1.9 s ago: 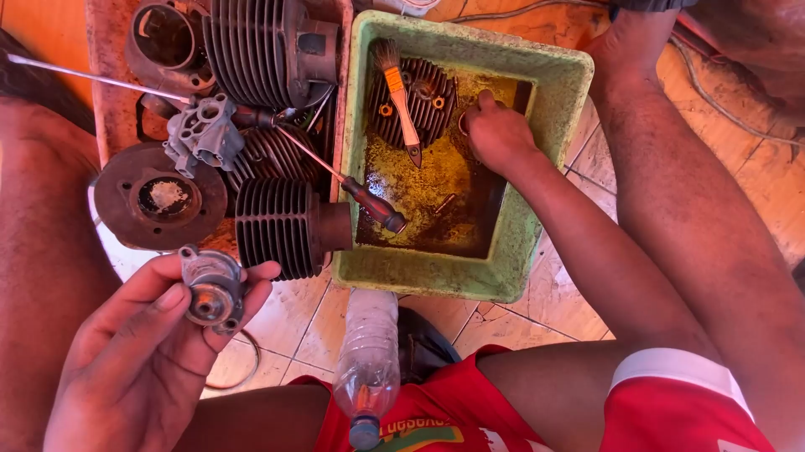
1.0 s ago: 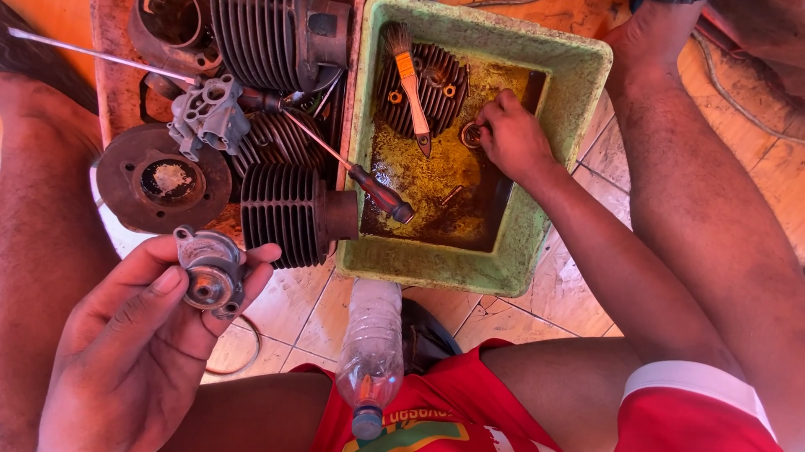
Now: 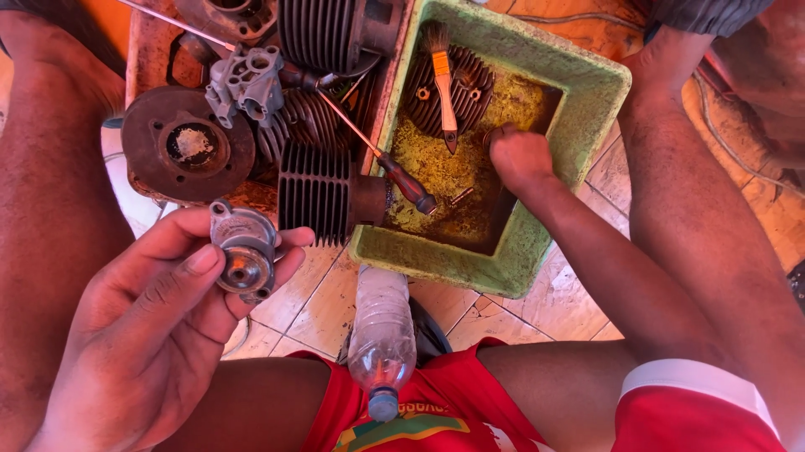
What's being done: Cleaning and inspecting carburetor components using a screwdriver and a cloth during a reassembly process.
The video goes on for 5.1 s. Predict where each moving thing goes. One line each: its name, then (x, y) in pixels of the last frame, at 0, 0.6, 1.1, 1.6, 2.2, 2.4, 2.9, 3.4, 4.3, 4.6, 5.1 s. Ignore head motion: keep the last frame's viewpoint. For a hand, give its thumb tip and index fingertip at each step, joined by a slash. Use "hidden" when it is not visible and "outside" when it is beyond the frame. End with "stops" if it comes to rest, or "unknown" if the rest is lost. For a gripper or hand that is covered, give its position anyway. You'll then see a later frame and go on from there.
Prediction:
small round metal carburetor part: (244, 251) (231, 269) (224, 272) (214, 276) (213, 279) (213, 277) (236, 269) (298, 370) (417, 422) (455, 435) (398, 398)
left hand: (199, 264)/(240, 233) (186, 283)/(226, 252) (180, 294)/(210, 255) (166, 299)/(199, 257) (166, 303)/(194, 261) (167, 301)/(195, 258) (196, 290)/(233, 252) (270, 379)/(308, 340) (402, 436)/(431, 397) outside/(468, 407) (379, 398)/(409, 379)
right hand: (514, 146)/(512, 144) (500, 156)/(503, 160) (491, 164)/(499, 161) (507, 154)/(507, 149) (502, 154)/(507, 157) (513, 155)/(510, 158) (505, 147)/(505, 149) (453, 255)/(471, 244) (383, 392)/(382, 388) (367, 421)/(365, 420) outside

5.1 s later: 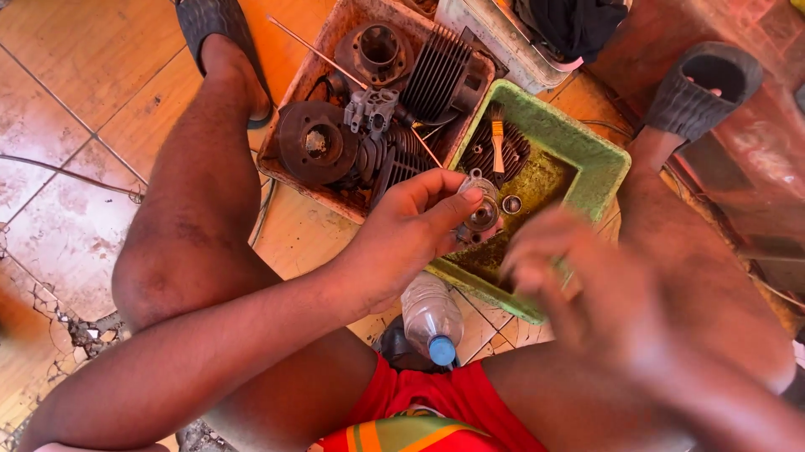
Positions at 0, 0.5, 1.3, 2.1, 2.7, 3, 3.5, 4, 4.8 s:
small round metal carburetor part: (478, 210) (481, 191) (478, 205) (325, 98) (171, 87) (249, 84) (265, 96) (234, 85) (222, 46)
shorter screwdriver with dark red handle: (431, 153) (431, 153) (431, 153) (451, 194) (468, 159) (498, 153) (476, 182) (430, 152) (391, 143)
left hand: (472, 197)/(485, 205) (469, 179)/(484, 179) (467, 196)/(472, 203) (276, 81)/(339, 81) (111, 59)/(183, 57) (193, 68)/(261, 60) (218, 79)/(276, 76) (180, 70)/(253, 64) (165, 23)/(242, 30)
right hand: (516, 272)/(519, 267) (514, 212)/(502, 181) (507, 227)/(504, 203) (461, 198)/(469, 212) (494, 182)/(508, 177) (534, 178)/(546, 161) (495, 201)/(503, 199) (450, 169)/(454, 158) (341, 53)/(353, 53)

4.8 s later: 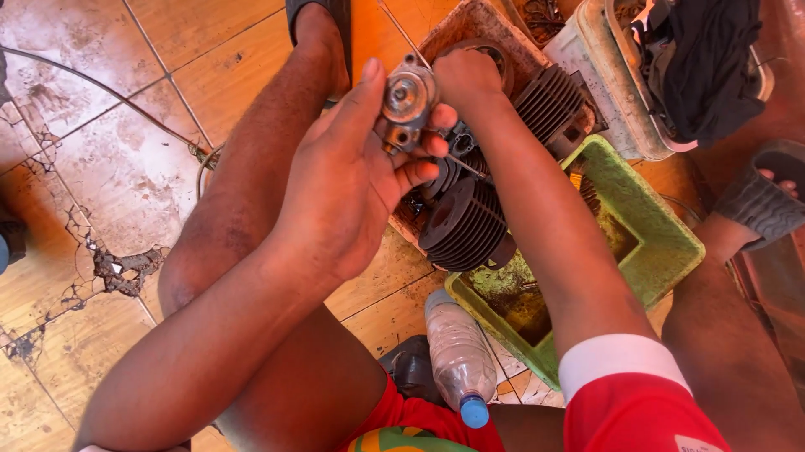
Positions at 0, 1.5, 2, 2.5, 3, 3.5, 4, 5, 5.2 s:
small round metal carburetor part: (407, 103) (453, 129) (414, 235) (412, 251) (448, 269) (464, 275) stops
long screwdriver with black and red handle: (420, 56) (558, 115) outside (552, 424) (708, 364) (673, 399) (723, 369) (682, 392) (683, 393)
left hand: (369, 73)/(428, 88) (413, 103)/(475, 111) (386, 213)/(430, 220) (394, 239)/(419, 239) (437, 261)/(447, 260) (459, 267)/(465, 263) (455, 269)/(465, 258) (457, 276)/(464, 262) (458, 275)/(462, 263)
right hand: (446, 79)/(457, 82) (619, 28)/(589, 47) outside outside/(545, 391) (794, 399)/outside outside/(795, 415) outside outside outside

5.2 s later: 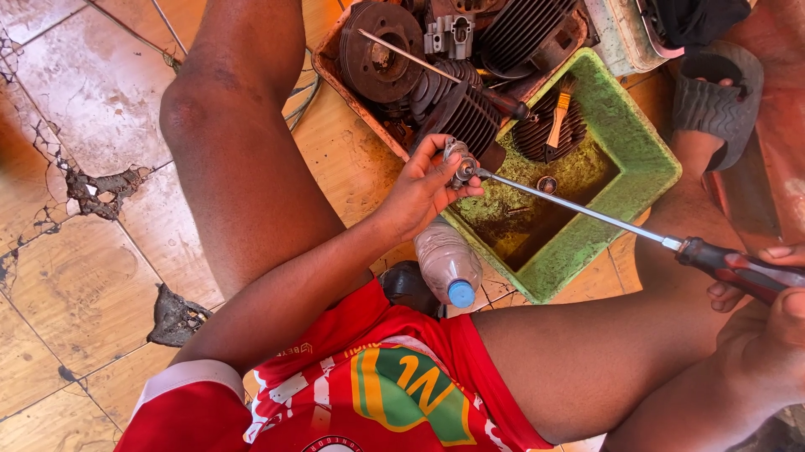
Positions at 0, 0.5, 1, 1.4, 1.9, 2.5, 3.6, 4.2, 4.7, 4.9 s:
small round metal carburetor part: (462, 164) (462, 166) (457, 166) (452, 165) (452, 165) (459, 179) (443, 179) (444, 179) stops
long screwdriver with black and red handle: (667, 242) (658, 242) (633, 237) (608, 238) (602, 238) (653, 225) (572, 248) (571, 251) (579, 240) (584, 229)
left hand: (454, 160)/(458, 150) (455, 163)/(458, 152) (461, 170)/(459, 154) (464, 172)/(455, 158) (466, 173)/(456, 158) (455, 171)/(458, 163) (440, 169)/(444, 163) (444, 171)/(446, 163) stops
right hand: (804, 299)/(783, 257) (796, 291)/(776, 252) (743, 281)/(791, 268) (693, 274)/(752, 275) (682, 276)/(745, 280) (802, 278)/(747, 209) (649, 315)/(686, 309) (644, 323)/(678, 315) (653, 295)/(698, 272) (676, 283)/(727, 237)

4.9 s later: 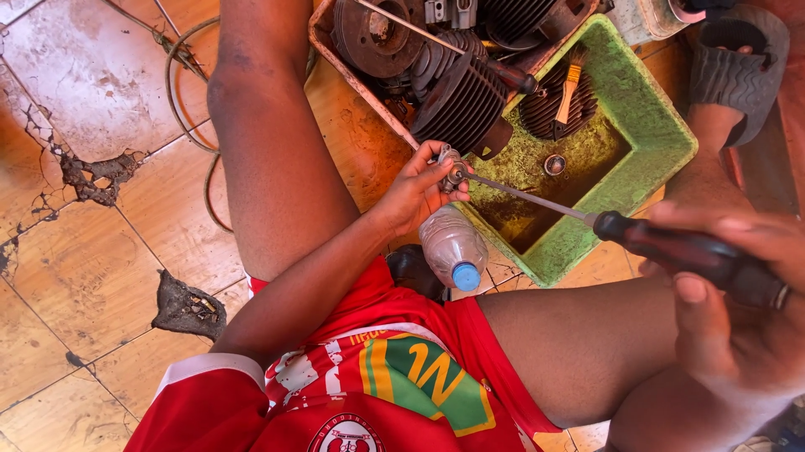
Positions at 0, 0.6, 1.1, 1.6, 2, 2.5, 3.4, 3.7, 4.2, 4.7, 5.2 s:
long screwdriver with black and red handle: (590, 220) (629, 214) (643, 237) (635, 234) (633, 231) (634, 229) (613, 218) (619, 220) (593, 249) (618, 236) (614, 238)
left hand: (447, 164)/(452, 154) (449, 164)/(456, 155) (451, 165)/(450, 157) (450, 166)/(449, 159) (451, 166)/(449, 158) (452, 167)/(450, 159) (455, 175)/(451, 170) stops
right hand: (683, 274)/(736, 228) (744, 249)/(758, 225) (803, 272)/(764, 257) (783, 259)/(752, 254) (779, 257)/(760, 250) (780, 254)/(760, 250) (735, 270)/(768, 224) (767, 292)/(786, 195) (679, 346)/(710, 331) (725, 299)/(775, 249) (742, 283)/(763, 249)

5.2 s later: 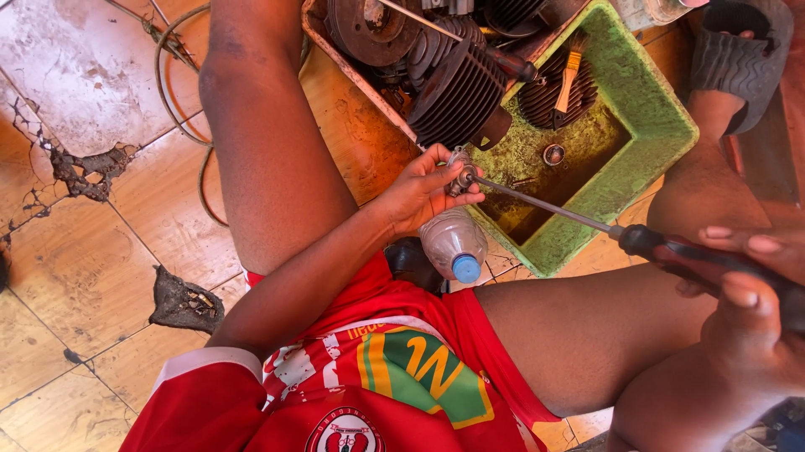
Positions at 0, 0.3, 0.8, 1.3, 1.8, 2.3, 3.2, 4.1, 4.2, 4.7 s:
small round metal carburetor part: (460, 173) (458, 174) (456, 169) (464, 159) (487, 183) (493, 191) (498, 187) (455, 169) (450, 167) (449, 162)
long screwdriver with black and red handle: (615, 232) (604, 226) (608, 222) (706, 257) (547, 226) (551, 235) (549, 237) (660, 207) (678, 219) (647, 241)
left hand: (454, 169)/(450, 165) (453, 168)/(450, 166) (450, 164)/(446, 161) (457, 164)/(477, 127) (494, 198)/(493, 154) (499, 203)/(497, 170) (506, 201)/(520, 158) (465, 172)/(472, 162) (457, 166)/(467, 158) (458, 164)/(463, 155)
right hand: (746, 277)/(767, 242) (725, 299)/(740, 254) (696, 282)/(746, 247) outside/(800, 268) (506, 206)/(518, 183) (510, 206)/(521, 193) (522, 208)/(525, 211) (796, 229)/(749, 198) (795, 260)/(753, 226) (790, 279)/(736, 258)

